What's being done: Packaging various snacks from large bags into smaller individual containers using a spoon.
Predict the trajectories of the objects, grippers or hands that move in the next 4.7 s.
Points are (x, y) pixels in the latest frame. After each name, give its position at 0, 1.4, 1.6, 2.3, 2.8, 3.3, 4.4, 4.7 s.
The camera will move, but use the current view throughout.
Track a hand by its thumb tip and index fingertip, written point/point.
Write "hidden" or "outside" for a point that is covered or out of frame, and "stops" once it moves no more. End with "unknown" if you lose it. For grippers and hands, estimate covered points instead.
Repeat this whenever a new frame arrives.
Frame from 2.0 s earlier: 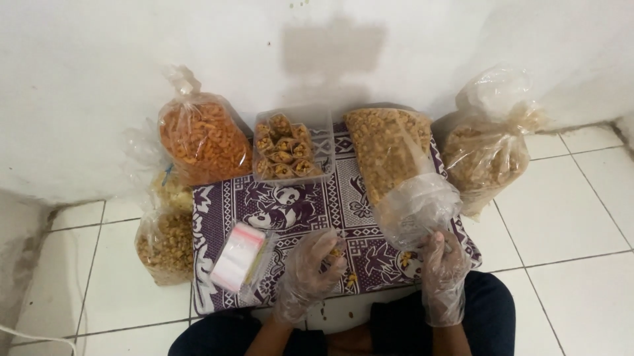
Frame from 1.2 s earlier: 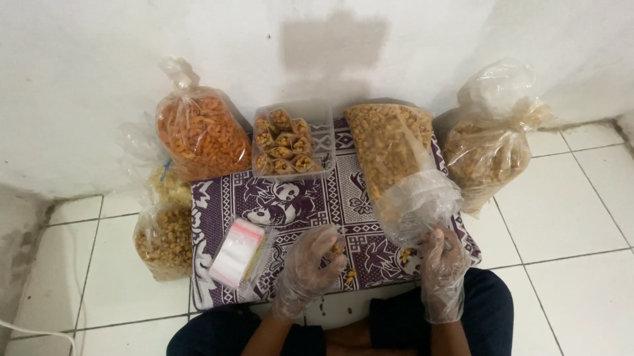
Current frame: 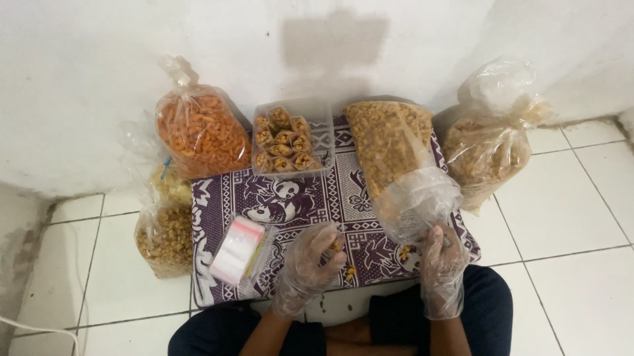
metal spoon: (429, 223) (429, 223) (429, 224) (429, 224) (429, 224) (428, 224) (439, 208) (435, 210)
left hand: (335, 230)/(343, 252) (332, 231)/(343, 253) (331, 232)/(345, 252) (333, 230)/(345, 253) (332, 233)/(344, 252) (333, 231)/(343, 251) (333, 233)/(357, 245) (329, 228)/(354, 239)
right hand: (438, 228)/(428, 231) (438, 228)/(427, 232) (439, 228)/(428, 231) (438, 229)/(426, 233) (439, 228)/(425, 236) (438, 228)/(426, 235) (445, 209)/(447, 224) (455, 204)/(449, 229)

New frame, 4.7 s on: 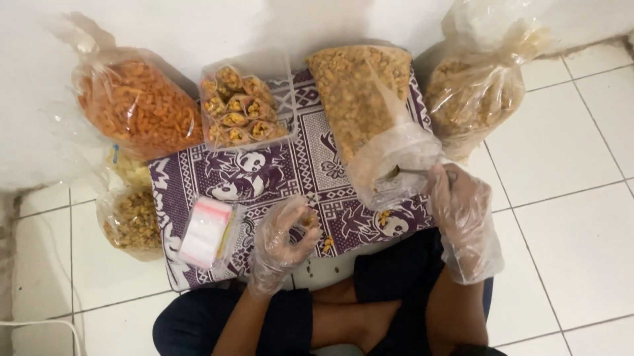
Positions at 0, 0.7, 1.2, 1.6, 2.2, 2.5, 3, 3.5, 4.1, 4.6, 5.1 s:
metal spoon: (418, 173) (433, 168) (443, 173) (426, 196) (407, 207) (435, 189) (413, 180) (410, 181) (430, 179) (432, 190) (379, 211)
small clear zip pouch: (303, 224) (321, 201) (332, 198) (337, 200) (331, 197) stops
left hand: (303, 204)/(324, 220) (321, 186)/(347, 201) (339, 183)/(347, 199) (354, 206)/(337, 181) (350, 198)/(345, 199) (349, 200)/(342, 188) (341, 193)/(346, 198) (344, 199)/(345, 199) (341, 197)/(341, 196) (347, 201)/(329, 177) (351, 207)/(330, 179)
right hand: (439, 165)/(434, 192) (460, 161)/(443, 182) (476, 167)/(461, 179) (473, 185)/(445, 217) (448, 218)/(431, 227) (465, 186)/(451, 211) (438, 167)/(427, 193) (435, 168)/(425, 192) (461, 168)/(460, 175) (455, 191)/(462, 205) (408, 213)/(398, 227)

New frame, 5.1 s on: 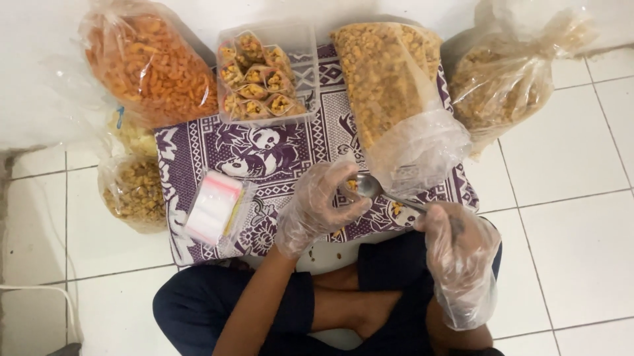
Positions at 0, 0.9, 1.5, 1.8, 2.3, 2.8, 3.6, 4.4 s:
metal spoon: (404, 202) (487, 189) (434, 170) (435, 171) (439, 171) (476, 182) (409, 204) (436, 167)
small clear zip pouch: (352, 186) (348, 181) (343, 180) (343, 181) (344, 181) (359, 190) (355, 188) (341, 178)
left hand: (372, 195)/(353, 165) (362, 183)/(359, 176) (365, 187)/(352, 166) (370, 189)/(351, 164) (369, 191)/(352, 170) (373, 194)/(371, 173) (372, 195)/(362, 172) (370, 189)/(354, 164)
right hand: (437, 207)/(421, 220) (503, 209)/(519, 205) (464, 162)/(448, 190) (465, 157)/(447, 186) (480, 158)/(457, 177) (522, 180)/(511, 192) (441, 220)/(436, 211) (462, 158)/(444, 170)

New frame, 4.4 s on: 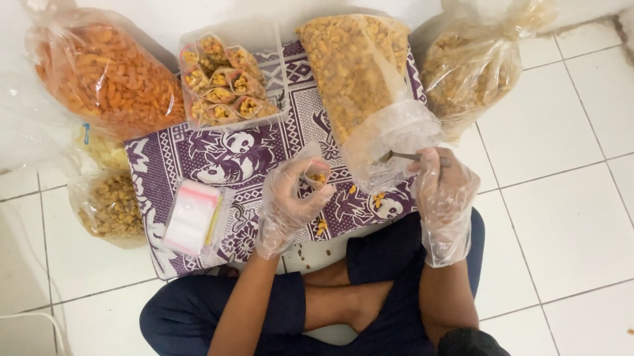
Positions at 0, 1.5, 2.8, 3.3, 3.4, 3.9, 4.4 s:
metal spoon: (408, 156) (446, 175) (410, 167) (408, 164) (408, 164) (433, 169) (406, 184)
small clear zip pouch: (315, 176) (332, 188) (322, 182) (321, 181) (323, 182) (333, 190) (337, 195)
left hand: (345, 185)/(326, 161) (347, 195)/(342, 180) (348, 187)/(330, 166) (345, 186)/(327, 167) (347, 188)/(330, 167) (348, 194)/(342, 177) (355, 204)/(341, 180)
right hand: (432, 146)/(417, 158) (500, 155)/(463, 173) (434, 152)/(420, 167) (441, 144)/(419, 156) (442, 145)/(421, 157) (481, 148)/(448, 168) (454, 166)/(425, 180)

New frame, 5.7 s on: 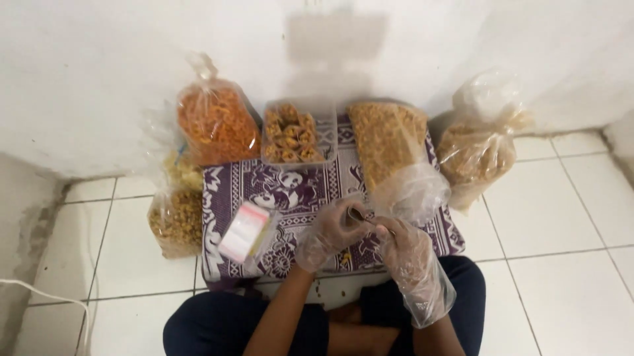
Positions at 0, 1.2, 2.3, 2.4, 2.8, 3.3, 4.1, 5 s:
metal spoon: (374, 223) (430, 200) (420, 198) (419, 199) (423, 192) (421, 196) (429, 197) (429, 205)
small clear zip pouch: (355, 217) (346, 204) stops
left hand: (372, 223)/(364, 214) (369, 206)/(355, 198) (367, 203)/(352, 193) (368, 203)/(353, 193) (369, 205)/(355, 195) (370, 209)/(356, 198) (372, 217)/(359, 205) (376, 221)/(364, 208)
right hand: (379, 228)/(374, 222) (433, 216)/(425, 203) (423, 194)/(419, 194) (421, 192)/(418, 196) (434, 188)/(424, 199) (428, 191)/(415, 196) (454, 187)/(438, 195) (449, 193)/(436, 205)

